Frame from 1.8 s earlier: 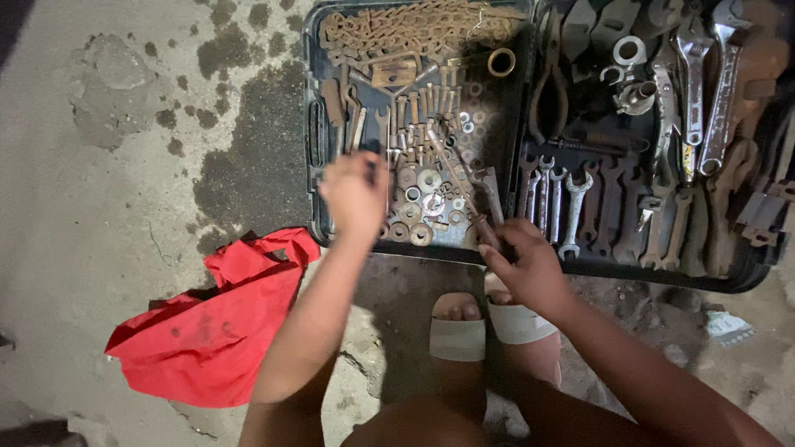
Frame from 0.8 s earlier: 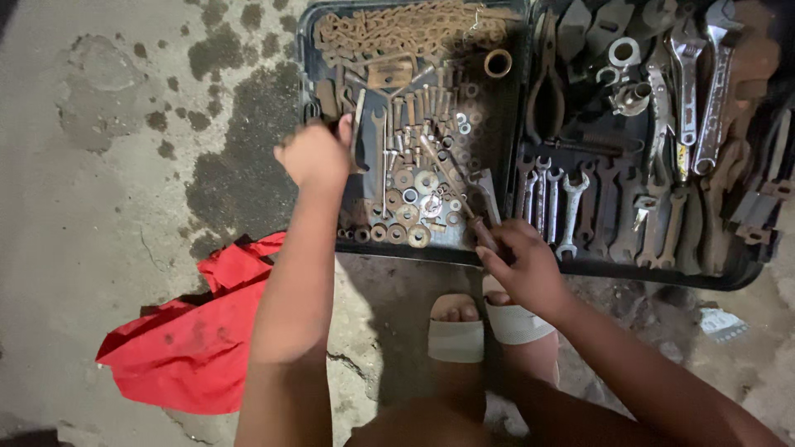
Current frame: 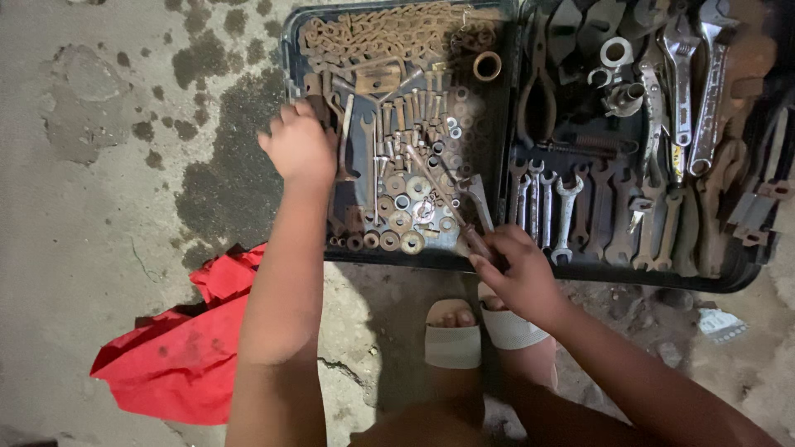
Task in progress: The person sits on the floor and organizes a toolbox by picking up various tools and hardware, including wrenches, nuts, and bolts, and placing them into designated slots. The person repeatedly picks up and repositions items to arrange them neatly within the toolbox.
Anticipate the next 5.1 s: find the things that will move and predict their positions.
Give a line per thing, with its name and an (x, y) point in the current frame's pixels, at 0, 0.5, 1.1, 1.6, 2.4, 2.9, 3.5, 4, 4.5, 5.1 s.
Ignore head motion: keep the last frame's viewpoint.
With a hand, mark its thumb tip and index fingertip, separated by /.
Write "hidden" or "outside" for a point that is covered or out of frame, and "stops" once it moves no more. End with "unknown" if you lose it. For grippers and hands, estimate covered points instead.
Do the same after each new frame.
silver brake lever: (482, 206) (481, 207) (481, 205) (480, 204) (480, 204) (483, 205) (481, 209) (483, 212) (437, 242) (362, 149)
wooden-handled screwdriver: (448, 202) (448, 202) (446, 201) (444, 199) (444, 200) (447, 200) (444, 205) (446, 206) (420, 213) (462, 185)
long rusty socket wrench: (323, 118) (326, 163) (326, 157) (324, 155) (324, 155) (326, 154) (322, 142) stops
left hand: (332, 136)/(298, 110) (306, 120)/(302, 114) (298, 66)/(288, 66) (295, 72)/(288, 78) (294, 64)/(289, 66) (281, 69)/(273, 66) (351, 185)/(340, 171) (351, 184)/(340, 171) (432, 250)/(444, 245) (364, 164)/(361, 166)
right hand: (476, 262)/(484, 246) (477, 263)/(483, 245) (475, 259)/(484, 241) (476, 259)/(484, 240) (476, 260)/(483, 241) (477, 259)/(485, 239) (474, 263)/(484, 242) (476, 263)/(484, 247) (444, 276)/(434, 273) (482, 251)/(470, 256)

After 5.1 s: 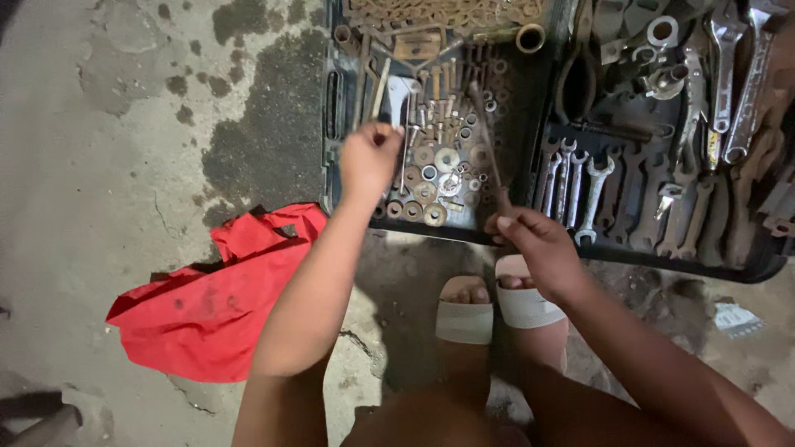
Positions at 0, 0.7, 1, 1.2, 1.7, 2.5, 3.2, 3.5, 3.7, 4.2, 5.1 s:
silver brake lever: (396, 118) (384, 104) (335, 140) (306, 165) (325, 183) (323, 182) (329, 183) (330, 185) (330, 186) (383, 196) (499, 167)
wooden-handled screwdriver: (492, 159) (497, 164) (461, 164) (430, 159) (378, 137) (366, 137) (376, 131) stops
left hand: (397, 132)/(392, 135) (389, 111)/(378, 117) (336, 142)/(340, 150) (303, 167)/(311, 176) (319, 182)/(325, 182) (321, 186)/(328, 184) (326, 185)/(332, 184) (327, 187)/(331, 184) (327, 187)/(332, 185) (384, 198)/(387, 194) (394, 173)/(375, 171)
right hand: (507, 223)/(494, 228) (500, 225)/(489, 236) (462, 225)/(466, 234) (430, 206)/(436, 199) (382, 171)/(395, 174) (379, 166)/(399, 161) (392, 179)/(410, 183) (404, 184)/(408, 183) (394, 177)/(410, 176) (386, 226)/(393, 209) (483, 190)/(486, 200)

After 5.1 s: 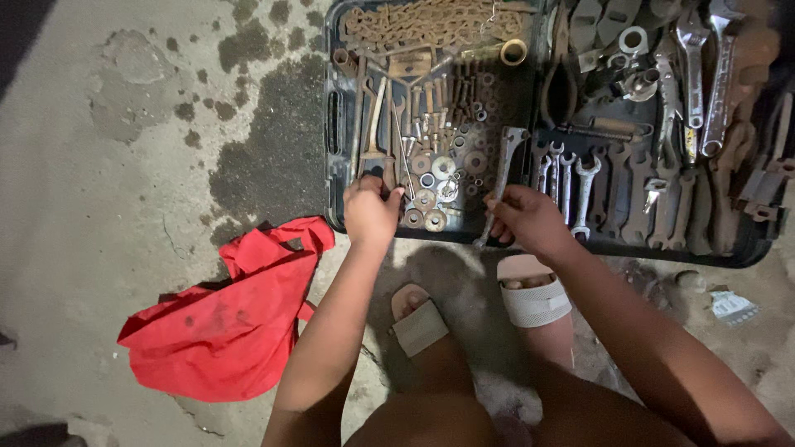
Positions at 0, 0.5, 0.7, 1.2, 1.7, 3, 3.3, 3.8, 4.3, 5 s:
silver brake lever: (502, 180) (499, 182) (498, 184) (500, 180) (499, 180) (434, 199) (409, 200) (346, 170) (346, 157) (341, 148)
left hand: (400, 191)/(382, 190) (420, 201)/(404, 194) (412, 197)/(400, 195) (346, 196)/(340, 193) (355, 182)/(349, 181) (441, 254)/(441, 246) (409, 222)/(409, 216) (340, 199)/(338, 191) (345, 192)/(340, 185) (351, 182)/(343, 182)
right hand: (488, 202)/(491, 212) (491, 204)/(487, 206) (489, 206)/(486, 207) (490, 203)/(488, 204) (489, 203)/(486, 202) (429, 242)/(447, 236) (464, 260)/(468, 239) (486, 280)/(475, 261) (536, 260)/(534, 234) (583, 199)/(582, 167)

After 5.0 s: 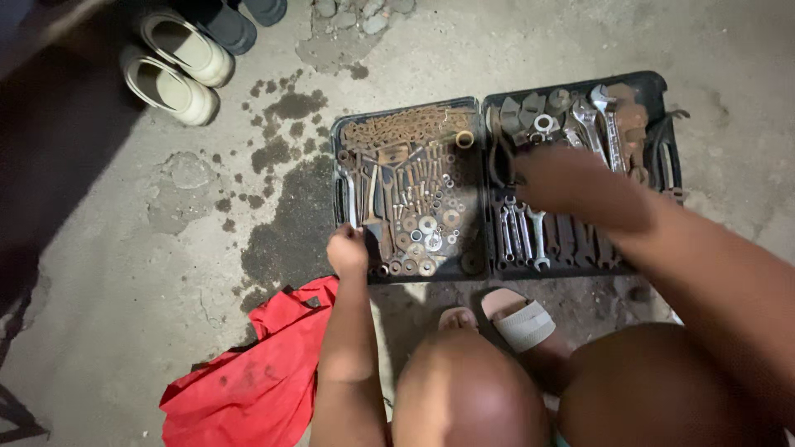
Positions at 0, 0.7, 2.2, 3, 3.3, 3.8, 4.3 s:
left hand: (360, 229)/(353, 230) (353, 231)/(348, 226) (364, 263)/(344, 262) (399, 272)/(384, 268) (398, 276)/(380, 273) (402, 276)/(388, 272) (402, 273)/(401, 276)
right hand: (524, 192)/(520, 175) (503, 223)/(494, 199) (639, 197)/(641, 186) (667, 247)/(666, 250) (670, 240)/(675, 243) (668, 252)/(670, 249) (660, 250)/(668, 251)

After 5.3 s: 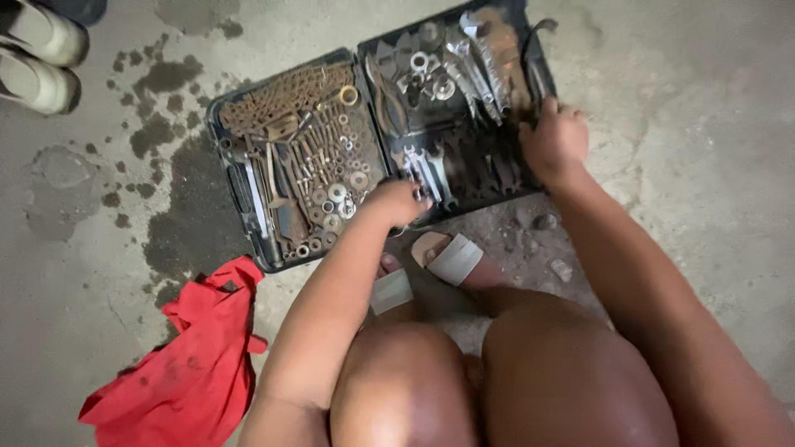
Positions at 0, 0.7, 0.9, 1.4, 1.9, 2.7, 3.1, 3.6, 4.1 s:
dark rusty pliers: hidden (520, 116) (517, 122) (522, 119) (512, 128) stops
left hand: (430, 203)/(419, 183) (438, 189)/(431, 172) (438, 189)/(432, 176) (411, 202)/(418, 176) (291, 173)/(290, 163) (318, 227)/(316, 213) (323, 228)/(319, 215) (327, 229)/(316, 214) (332, 231)/(319, 217)
right hand: (523, 128)/(549, 99) (527, 139)/(542, 128) (525, 156)/(533, 148) (527, 159)/(534, 151) (520, 166)/(529, 162) (528, 173)/(532, 168) stops

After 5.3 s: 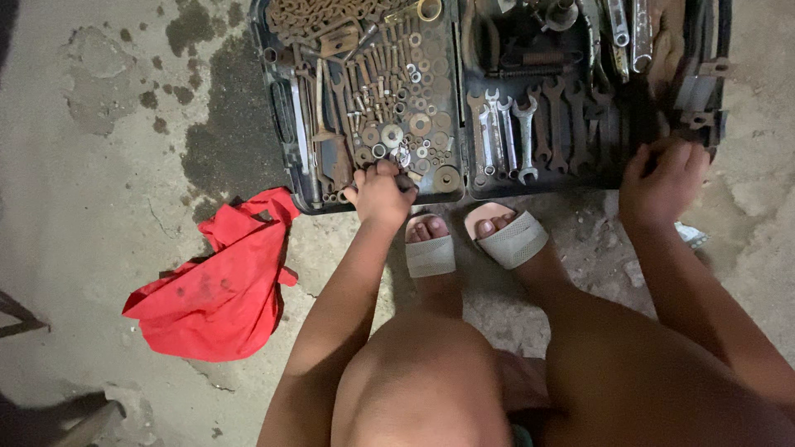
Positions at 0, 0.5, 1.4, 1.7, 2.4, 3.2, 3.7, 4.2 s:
silver flat washer: (391, 135) (391, 135) (391, 135) (391, 135) hidden hidden hidden (376, 149)
left hand: (413, 192)/(395, 174) (410, 194)/(388, 174) (392, 172)/(375, 157) (388, 145)/(376, 118) (397, 143)/(385, 112) (398, 141)/(388, 106) (393, 147)/(391, 131) (373, 149)/(376, 141)
right hand: (648, 163)/(655, 162) (648, 160)/(656, 160) (649, 158)/(658, 157) (646, 158)/(654, 160) (644, 156)/(652, 157) (643, 155)/(652, 159) (645, 159)/(653, 160) (632, 149)/(645, 147)

